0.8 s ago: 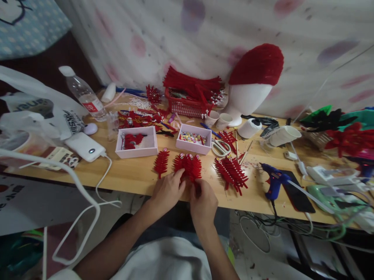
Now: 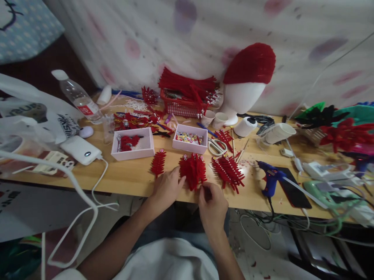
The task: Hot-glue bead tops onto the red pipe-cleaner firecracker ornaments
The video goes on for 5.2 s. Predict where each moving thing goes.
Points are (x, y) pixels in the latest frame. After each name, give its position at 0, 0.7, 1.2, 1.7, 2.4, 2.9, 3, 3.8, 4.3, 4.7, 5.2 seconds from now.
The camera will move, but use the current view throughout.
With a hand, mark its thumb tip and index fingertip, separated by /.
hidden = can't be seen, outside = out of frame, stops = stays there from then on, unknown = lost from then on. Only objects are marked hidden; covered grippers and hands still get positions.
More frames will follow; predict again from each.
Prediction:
blue hot glue gun: (272, 176) (272, 176) (272, 176) (272, 176) (272, 176) (272, 176) (272, 176) (272, 176) (281, 174) (272, 168) (189, 156)
red pipe-cleaner firecracker ornament: (158, 163) (158, 163) (158, 163) (158, 163) (159, 161) (164, 165) (170, 169) (171, 169) (171, 169) (171, 169) (172, 164)
bunch of red pipe-cleaner ornaments: (192, 170) (191, 168) (193, 168) (200, 169) (193, 171) stops
left hand: (183, 177)/(180, 168) (184, 174)/(179, 170) (188, 171)/(182, 168) (194, 171)/(193, 167) (147, 163)/(151, 159) (148, 173)/(147, 164) (148, 170)/(149, 166) (150, 170)/(152, 163) (153, 171)/(155, 163) (166, 174)/(166, 172) (172, 174)/(179, 169)
right hand: (203, 187)/(201, 187) (196, 185)/(196, 177) (195, 186)/(190, 177) (204, 187)/(197, 179) (161, 187)/(165, 187) (168, 183)/(167, 186) (171, 186)/(170, 189) (282, 200)/(285, 201) (272, 177)/(270, 180) (260, 176)/(260, 173) (190, 164)/(193, 168)

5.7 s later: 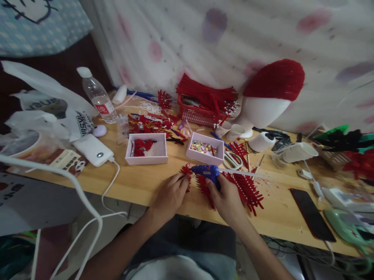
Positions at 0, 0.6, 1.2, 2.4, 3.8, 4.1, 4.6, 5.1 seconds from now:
blue hot glue gun: (209, 172) (207, 172) (208, 174) (208, 173) (209, 174) (209, 174) (250, 173) (300, 199)
left hand: (186, 186)/(193, 180) (186, 186)/(193, 182) (186, 186)/(191, 181) (186, 186)/(191, 183) (186, 185)/(190, 183) (186, 186)/(191, 182) (187, 186)/(191, 181) (187, 183)/(186, 184)
right hand: (208, 178)/(209, 184) (207, 178)/(207, 182) (207, 179)/(207, 183) (206, 181)/(207, 183) (207, 180)/(207, 183) (207, 180)/(207, 182) (246, 183)/(245, 184) (288, 200)/(290, 202)

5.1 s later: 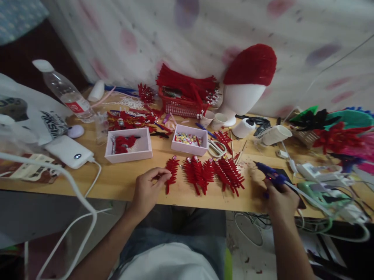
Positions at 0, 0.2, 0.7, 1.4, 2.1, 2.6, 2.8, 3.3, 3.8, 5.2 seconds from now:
left hand: (171, 174)/(170, 175) (175, 175)/(172, 174) (183, 183)/(180, 186) (172, 183)/(178, 177) (173, 185)/(180, 179) (173, 184)/(179, 180) (174, 184)/(179, 179) (174, 184)/(180, 178) (174, 185)/(179, 178) (185, 185)/(186, 178)
right hand: (266, 179)/(268, 181) (260, 180)/(265, 184) (201, 199)/(197, 196) (184, 169)/(180, 169) (176, 161)/(171, 162) (179, 165)/(172, 161) (179, 167)/(172, 163) (179, 167)/(173, 162) (178, 167)/(173, 163) (202, 185)/(201, 179)

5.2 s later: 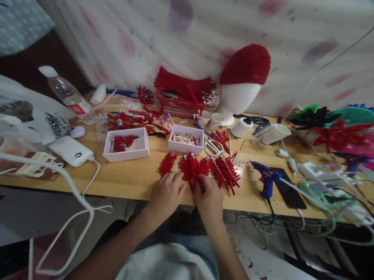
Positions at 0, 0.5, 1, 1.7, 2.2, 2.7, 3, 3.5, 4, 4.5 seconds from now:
bunch of red pipe-cleaner ornaments: (190, 167) (190, 168) (190, 168) (175, 161) (171, 163) (166, 161) (168, 158) (161, 161) stops
red pipe-cleaner firecracker ornament: (204, 167) (204, 167) (204, 167) (197, 172) (196, 173) (193, 172) (189, 170) (185, 170) stops
left hand: (181, 183)/(181, 176) (181, 180)/(176, 170) (189, 185)/(191, 175) (171, 176)/(169, 167) (172, 171)/(161, 159) (166, 170)/(157, 161) (165, 169)/(161, 158) (145, 152)/(146, 148) (150, 154)/(145, 140) (144, 159)/(142, 143)
right hand: (198, 182)/(197, 177) (204, 183)/(202, 183) (198, 183)/(195, 182) (194, 189)/(191, 187) (190, 192)/(188, 188) (190, 182)/(196, 174) (187, 179)/(186, 170) (183, 181)/(183, 173) (183, 182)/(182, 176) (183, 181)/(181, 176)

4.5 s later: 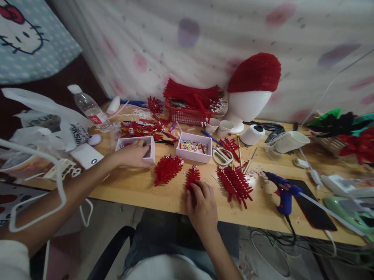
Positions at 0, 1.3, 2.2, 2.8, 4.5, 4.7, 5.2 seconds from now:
red pipe-cleaner firecracker ornament: (193, 178) (193, 178) (195, 179) (197, 182) (197, 185) stops
left hand: (153, 166)/(151, 151) (157, 164)/(148, 165) (156, 143)/(144, 149) (140, 138)/(138, 135) unknown
right hand: (191, 191)/(189, 185) (190, 191)/(188, 185) (197, 194)/(194, 190) (201, 198)/(198, 195) (197, 203)/(195, 202) stops

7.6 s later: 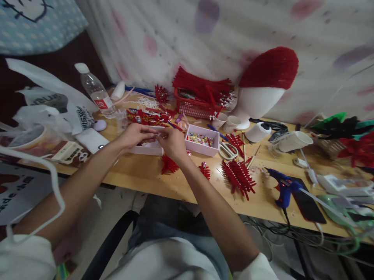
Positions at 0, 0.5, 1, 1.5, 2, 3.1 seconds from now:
left hand: (158, 136)/(158, 134) (152, 136)/(154, 137) (148, 138)/(151, 142) (147, 135)/(148, 139) stops
right hand: (159, 136)/(156, 133) (156, 137)/(151, 137) (152, 137)/(152, 137) (155, 135)/(148, 131) (152, 137)/(149, 138) (158, 133)/(154, 134)

